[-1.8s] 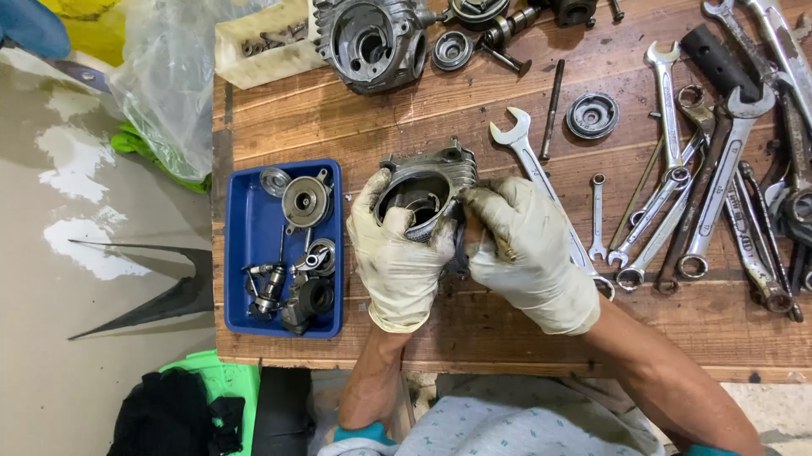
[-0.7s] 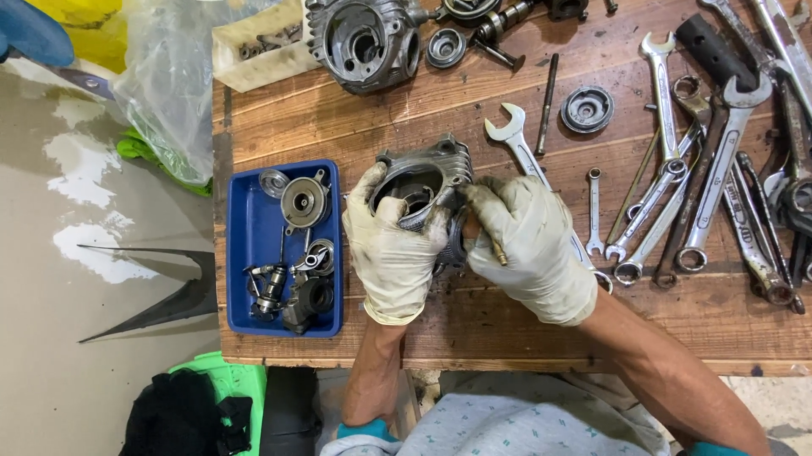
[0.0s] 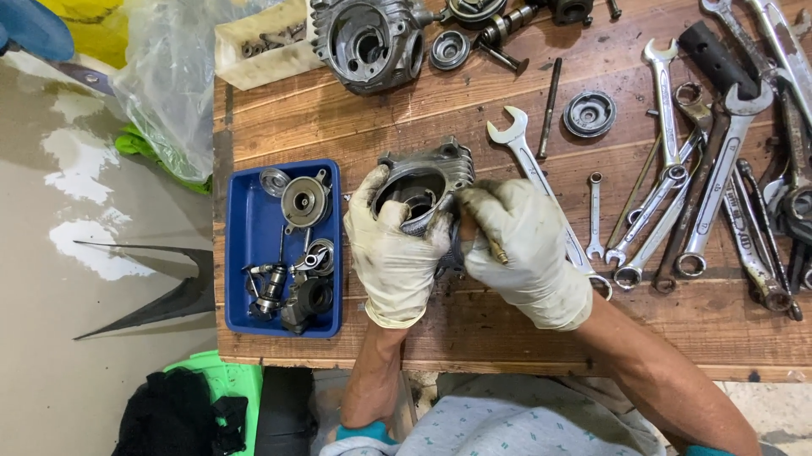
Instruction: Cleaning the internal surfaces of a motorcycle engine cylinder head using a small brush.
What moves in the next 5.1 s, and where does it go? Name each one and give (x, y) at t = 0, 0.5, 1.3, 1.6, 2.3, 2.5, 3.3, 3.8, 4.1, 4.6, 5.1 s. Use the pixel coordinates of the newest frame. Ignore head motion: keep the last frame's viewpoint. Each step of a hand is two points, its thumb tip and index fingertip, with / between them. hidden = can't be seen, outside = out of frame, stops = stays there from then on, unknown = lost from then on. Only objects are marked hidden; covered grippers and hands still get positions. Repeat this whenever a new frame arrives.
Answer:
thin brown scraping stick: (492, 239) (506, 238) (519, 218) (515, 218) (517, 217) (512, 223) (493, 230) (492, 230) (497, 226) (500, 223) (471, 242)
right hand: (476, 208)/(467, 201) (489, 212)/(479, 205) (478, 195)/(480, 193) (478, 201)/(477, 197) (476, 189)/(477, 187) (479, 198)/(474, 192) (469, 202)/(463, 188) (473, 206)/(462, 191) (470, 195)/(463, 189) (468, 195)/(451, 179) (467, 217)/(445, 189)

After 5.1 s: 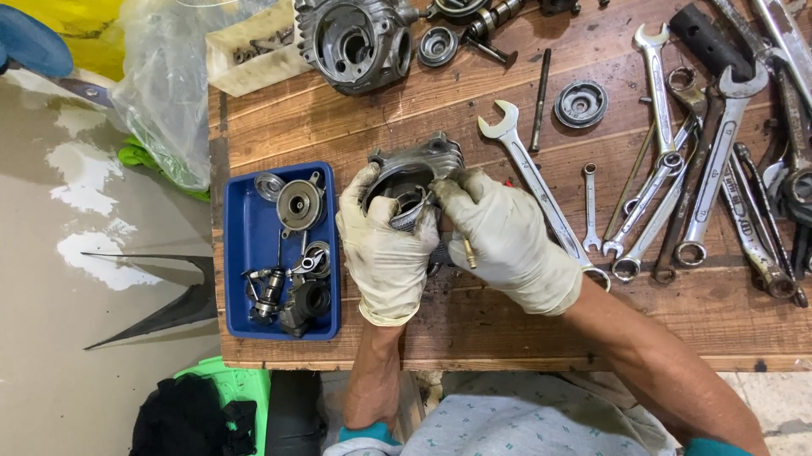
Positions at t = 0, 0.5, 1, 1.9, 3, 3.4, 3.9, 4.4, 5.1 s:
grey finned engine cylinder head: (415, 193) (417, 197) (423, 202) (421, 203) (420, 203) (418, 201) (418, 206) (419, 210) (419, 234)
thin brown scraping stick: (463, 241) (486, 232) (514, 212) (586, 160) (586, 160) (586, 160) (586, 160) (581, 152) (554, 203)
small wooden brush with red tip: hidden hidden (528, 244) (511, 219) (498, 204) (497, 198) (514, 221) (492, 214) (492, 214)
left hand: (428, 201)/(404, 197) (433, 201)/(405, 201) (435, 194)/(405, 195) (436, 202)/(403, 206) (429, 203)/(395, 206) (431, 201)/(394, 209) (427, 222)/(398, 216) (434, 210)/(396, 223) (447, 263)/(407, 244)
right hand: (457, 216)/(434, 189) (463, 213)/(449, 195) (687, 150)/(645, 119) (525, 276)/(533, 248) (502, 214)/(479, 185) (472, 223)/(463, 206) (526, 245)/(522, 213) (593, 173)/(597, 176) (555, 231)/(549, 214)

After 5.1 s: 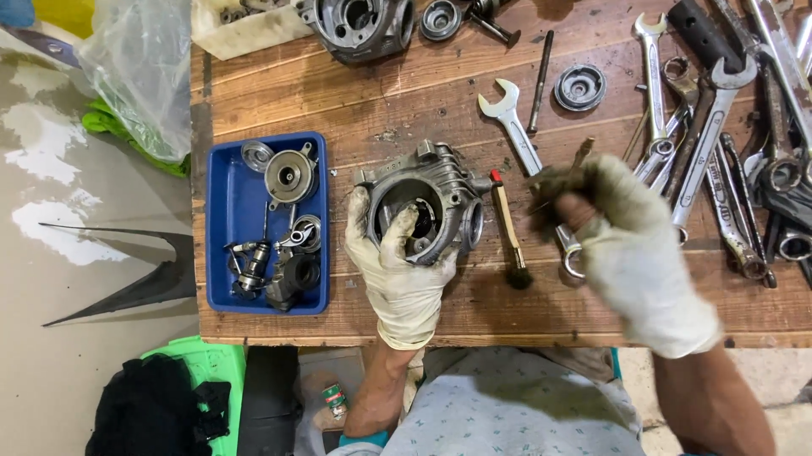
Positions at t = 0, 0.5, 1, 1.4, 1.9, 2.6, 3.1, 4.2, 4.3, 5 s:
thin brown scraping stick: (572, 167) (514, 212) (520, 228) (509, 250) (509, 245) (483, 249) (490, 248) (567, 220) (574, 214) (543, 212)
left hand: (445, 238)/(409, 214) (450, 228)/(408, 214) (454, 241)/(414, 216) (437, 235)/(414, 245) (439, 233)/(416, 243) (441, 228)/(416, 246) (444, 233)/(417, 246) (438, 238)/(413, 250) (444, 246)/(415, 247) (454, 231)/(428, 198)
right hand: (559, 205)/(553, 188) (466, 228)/(482, 210) (461, 222)/(478, 208) (459, 235)/(461, 225) (467, 223)/(468, 215) (475, 233)/(450, 209) (477, 226)/(458, 213) (499, 191)/(511, 183) (504, 198)/(516, 192) (484, 200)/(490, 197)

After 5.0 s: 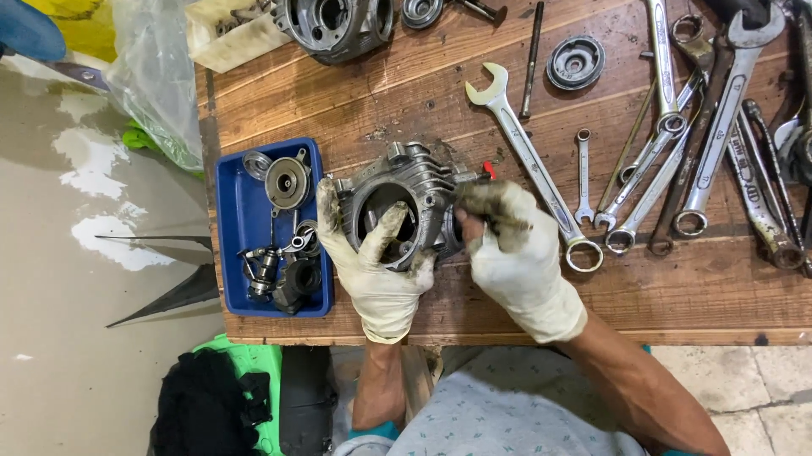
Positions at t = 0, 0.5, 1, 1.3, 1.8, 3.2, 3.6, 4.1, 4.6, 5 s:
grey finned engine cylinder head: (400, 206) (399, 204) (399, 206) (399, 205) (398, 207) (408, 203) (388, 203) (387, 193) stops
thin brown scraping stick: (501, 219) (499, 223) (488, 232) (499, 243) (489, 267) (518, 236) (511, 211) (484, 188) (480, 208) (471, 203)
left hand: (433, 234)/(398, 205) (427, 231)/(397, 204) (430, 228)/(401, 206) (434, 231)/(400, 207) (427, 226)/(400, 206) (428, 222)/(404, 206) (390, 225)/(372, 203) (397, 203)/(376, 188) (401, 196)/(380, 192) (396, 196)/(379, 200)
right hand: (460, 202)/(464, 198) (465, 205)/(462, 203) (470, 217)/(456, 197) (456, 222)/(455, 218) (464, 244)/(443, 230) (468, 224)/(469, 218) (448, 201)/(456, 191) (422, 186)/(434, 169) (460, 194)/(445, 183) (456, 185)/(433, 173)

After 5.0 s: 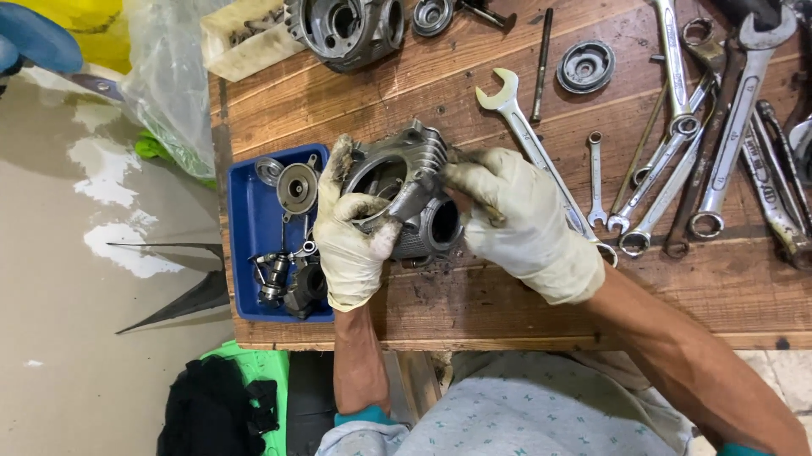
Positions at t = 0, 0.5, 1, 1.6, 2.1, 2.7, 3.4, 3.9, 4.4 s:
thin brown scraping stick: (483, 205) (474, 238) (464, 241) (467, 214) (465, 210) (456, 216) (466, 266) (515, 223) (479, 244)
left hand: (409, 199)/(391, 203) (405, 207)/(390, 206) (407, 205)/(388, 207) (401, 212)/(386, 207) (401, 210)/(386, 204) (388, 196)/(387, 192) (395, 199)/(394, 204) (368, 182)/(355, 155) (359, 196)/(352, 155)
right hand: (468, 188)/(445, 176) (448, 226)/(436, 229) (450, 235)/(432, 237) (440, 210)/(428, 199) (453, 215)/(435, 216) (413, 213)/(400, 212) (466, 244)/(442, 232) (446, 215)/(457, 197) (430, 233)/(425, 211)

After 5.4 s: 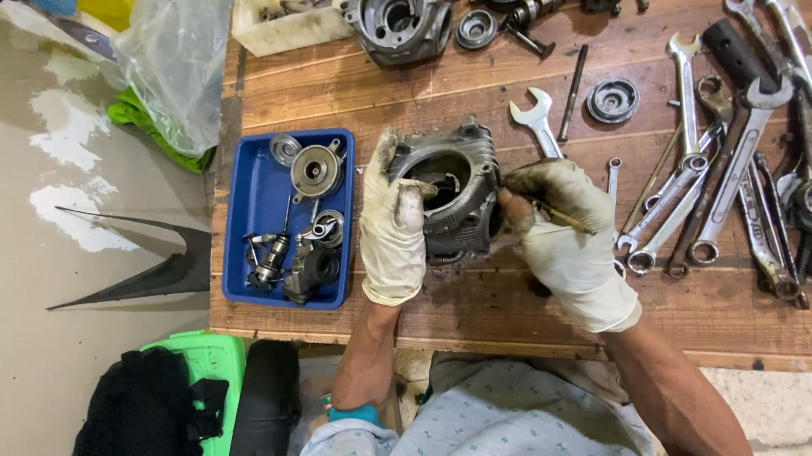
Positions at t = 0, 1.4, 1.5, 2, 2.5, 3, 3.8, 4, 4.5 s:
thin brown scraping stick: (558, 214) (525, 218) (532, 219) (520, 239) (540, 214) (512, 237) (519, 220) (514, 229) (510, 236)
left hand: (415, 187)/(429, 179) (437, 230)/(423, 184) (447, 237)/(422, 190) (451, 228)/(423, 185) (455, 226)/(425, 196) (456, 230)/(427, 202) stops
right hand: (500, 189)/(511, 179) (483, 224)/(493, 210) (490, 228)/(504, 211) (473, 224)/(485, 213) (476, 203)/(490, 195) (467, 213)/(468, 211) (469, 204)/(470, 198) (464, 212)/(467, 212) (464, 215)/(468, 212)

